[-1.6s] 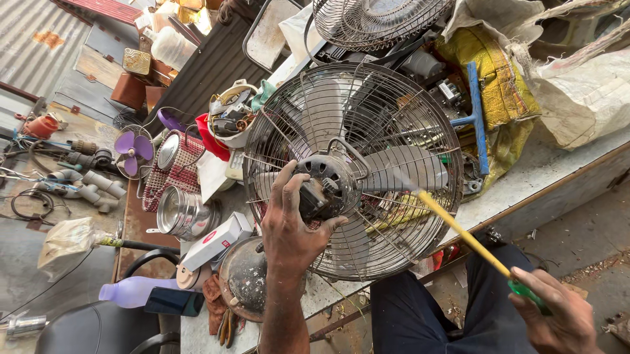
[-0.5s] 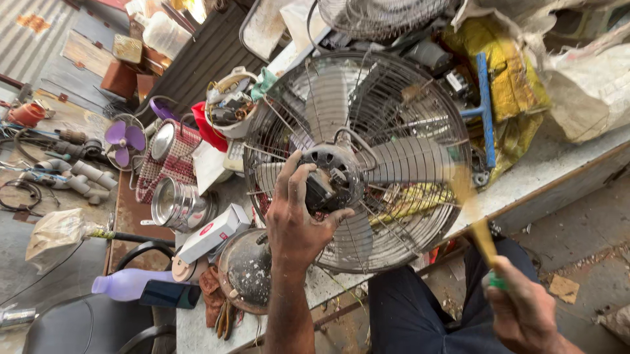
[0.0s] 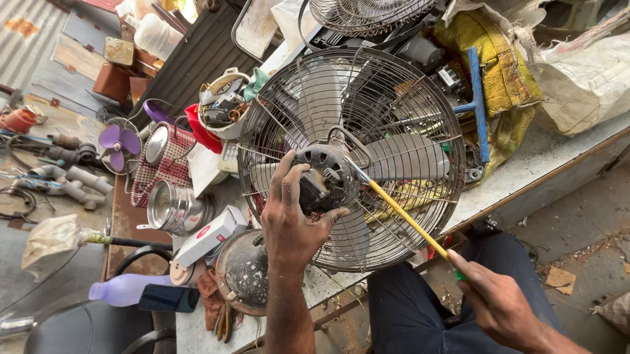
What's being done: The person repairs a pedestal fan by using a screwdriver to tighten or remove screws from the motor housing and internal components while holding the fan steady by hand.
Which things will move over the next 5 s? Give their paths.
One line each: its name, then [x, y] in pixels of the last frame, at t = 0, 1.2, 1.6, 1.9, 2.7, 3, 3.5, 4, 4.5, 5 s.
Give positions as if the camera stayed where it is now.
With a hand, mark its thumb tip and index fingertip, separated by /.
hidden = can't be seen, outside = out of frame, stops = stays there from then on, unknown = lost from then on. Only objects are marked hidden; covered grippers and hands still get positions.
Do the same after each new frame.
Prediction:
long yellow screwdriver with green handle: [421, 232] [423, 255] [408, 281] [398, 287] [465, 241] [485, 210] [477, 199] [486, 188] [493, 170] [485, 162]
left hand: [352, 213]/[305, 166] [327, 248]/[296, 257] [363, 246]/[356, 222] [356, 239]/[350, 216] [408, 215]/[411, 199] [409, 181]/[417, 180] [402, 179]/[411, 179] [398, 177]/[405, 177] [396, 176]/[401, 175] [395, 171]/[402, 169]
right hand: [463, 287]/[458, 256] [476, 312]/[467, 278] [454, 335]/[444, 304] [433, 343]/[421, 307] [503, 290]/[504, 264] [543, 250]/[537, 223] [542, 226]/[526, 197] [549, 198]/[533, 185] [568, 170]/[556, 158] [550, 172]/[548, 144]

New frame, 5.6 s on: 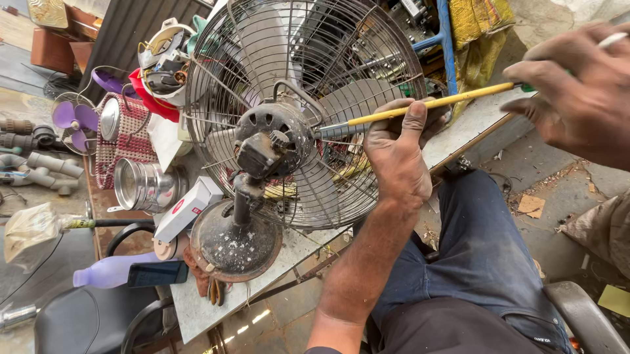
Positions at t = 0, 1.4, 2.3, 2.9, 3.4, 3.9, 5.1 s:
long yellow screwdriver with green handle: [458, 97] [465, 96] [466, 98] [464, 97] [470, 108] [576, 124] [538, 162]
left hand: [420, 108]/[415, 102] [411, 107]/[403, 84] [407, 105]/[416, 96] [396, 103]/[404, 92] [337, 122]/[352, 101] [398, 116]/[409, 104] [357, 190]/[329, 182]
right hand: [514, 96]/[516, 69] [504, 98]/[487, 76] [499, 94]/[482, 85] [492, 90]/[478, 82] [504, 106]/[496, 102] [578, 141]/[580, 134] [553, 221]/[556, 202]

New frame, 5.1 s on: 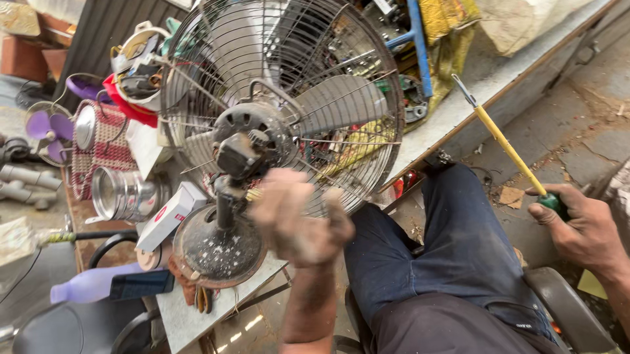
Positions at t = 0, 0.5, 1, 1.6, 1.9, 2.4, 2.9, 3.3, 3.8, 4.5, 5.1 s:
metal fan with wire cage and round base: [259, 134] [263, 139] [259, 140] [258, 139] [257, 141] [258, 141] [260, 138] [260, 139] [259, 147] [223, 179] [226, 199]
long yellow screwdriver with green handle: [514, 155] [432, 184] [423, 177] [421, 168] [423, 169] [424, 169] [423, 167] [428, 166] [448, 155] [424, 219] [419, 227]
left hand: [335, 185]/[306, 178] [303, 158]/[222, 139] [286, 181]/[222, 139] [268, 171]/[219, 134] [261, 173]/[215, 136] [269, 176]/[224, 137] [277, 134]/[223, 142] [272, 145]/[219, 140] [273, 148]/[222, 139] [203, 195]/[203, 167] [219, 225]/[216, 201]
right hand: [530, 212]/[533, 194] [481, 215]/[487, 186] [474, 212]/[480, 183] [470, 205]/[479, 178] [471, 203]/[480, 177] [471, 204]/[480, 180] [470, 205]/[480, 182] [472, 206]/[482, 183] [484, 197]/[491, 182] [469, 229]/[467, 211] [460, 237]/[454, 213]

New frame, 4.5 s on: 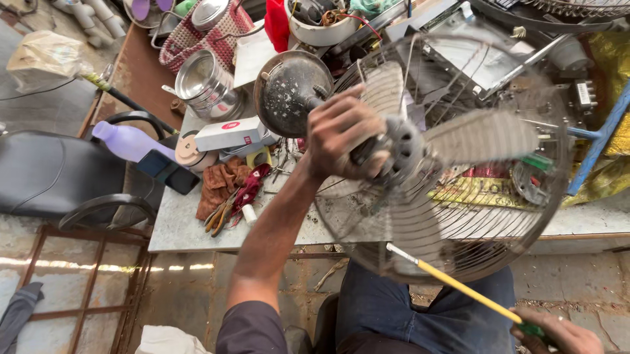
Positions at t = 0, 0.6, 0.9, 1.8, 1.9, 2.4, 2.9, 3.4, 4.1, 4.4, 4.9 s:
metal fan with wire cage and round base: [402, 151] [369, 177] [371, 182] [355, 188] [351, 194] [355, 193] [353, 192] [353, 193] [359, 195] stops
long yellow screwdriver with green handle: [471, 292] [471, 298] [503, 283] [474, 268] [474, 269] [460, 274] [457, 276] [466, 284] [489, 288] [500, 296] [501, 296]
left hand: [387, 154]/[384, 128] [359, 188]/[356, 163] [350, 193]/[356, 166] [351, 179]/[325, 165] [348, 182]/[326, 162] [356, 185]/[334, 165] [355, 186]/[333, 166] [352, 188]/[332, 167] [358, 190]/[335, 169] [358, 190]/[337, 168] [423, 316]/[407, 280]
right hand: [514, 328]/[521, 311] [514, 332]/[519, 307] [536, 326]/[548, 307] [525, 301]/[535, 276] [524, 306]/[533, 281] [502, 310]/[507, 285] [501, 317]/[505, 292] [524, 327]/[518, 306] [560, 340]/[559, 309] [574, 339]/[578, 320] [566, 351]/[564, 335]

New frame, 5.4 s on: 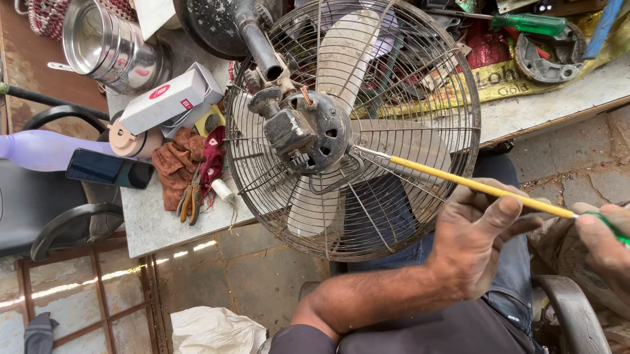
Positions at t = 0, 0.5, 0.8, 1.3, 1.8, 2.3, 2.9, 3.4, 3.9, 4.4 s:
long yellow screwdriver with green handle: [500, 193] [493, 194] [494, 190] [494, 197] [495, 199] [498, 206] [495, 205] [496, 205] [493, 213] [560, 203]
left hand: [516, 204]/[508, 203] [507, 200]/[501, 195] [509, 201]/[508, 199] [503, 198]/[506, 178] [503, 199]/[506, 180] [511, 210]/[520, 205] [503, 206]/[508, 189] [500, 195]/[513, 187] [499, 210]/[506, 211] [502, 271]/[518, 231]
right hand: [586, 229]/[580, 214] [596, 227]/[585, 220] [587, 222]/[581, 228] [580, 235]/[579, 240] [581, 253]/[578, 243] [582, 254]/[581, 242] [579, 251]/[578, 234] [575, 248]/[579, 244] [563, 250]/[568, 203] [581, 246]/[586, 225]

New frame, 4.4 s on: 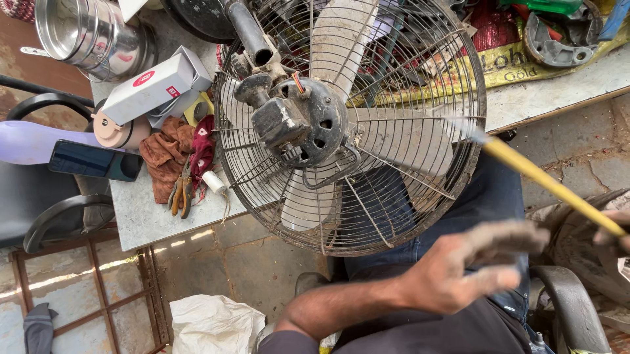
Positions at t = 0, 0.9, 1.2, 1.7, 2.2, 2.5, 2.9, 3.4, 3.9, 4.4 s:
metal fan with wire cage and round base: [322, 120] [324, 117] [329, 111] [321, 114] [320, 109] [325, 107] [322, 105] [321, 106] [319, 112] [314, 113]
long yellow screwdriver with green handle: [566, 195] [530, 19] [526, 29] [521, 19] [518, 14] [517, 11] [519, 8] [510, 14] [503, 21] [506, 17]
left hand: [506, 274]/[523, 230] [355, 143]/[242, 93] [350, 125]/[263, 82] [336, 121]/[254, 84] [339, 125]/[262, 92] [348, 130]/[259, 85] [342, 131]/[254, 83] [343, 129]/[246, 90] [339, 144]/[241, 101] [338, 131]/[234, 105]
right hand: [587, 239]/[593, 216] [572, 65]/[581, 57] [566, 36]/[553, 42] [563, 32]/[552, 33] [565, 33]/[550, 30] [564, 29]/[552, 26] [558, 26]/[554, 20] [553, 36]/[545, 28] [545, 45]/[543, 33] [542, 38]/[539, 31]

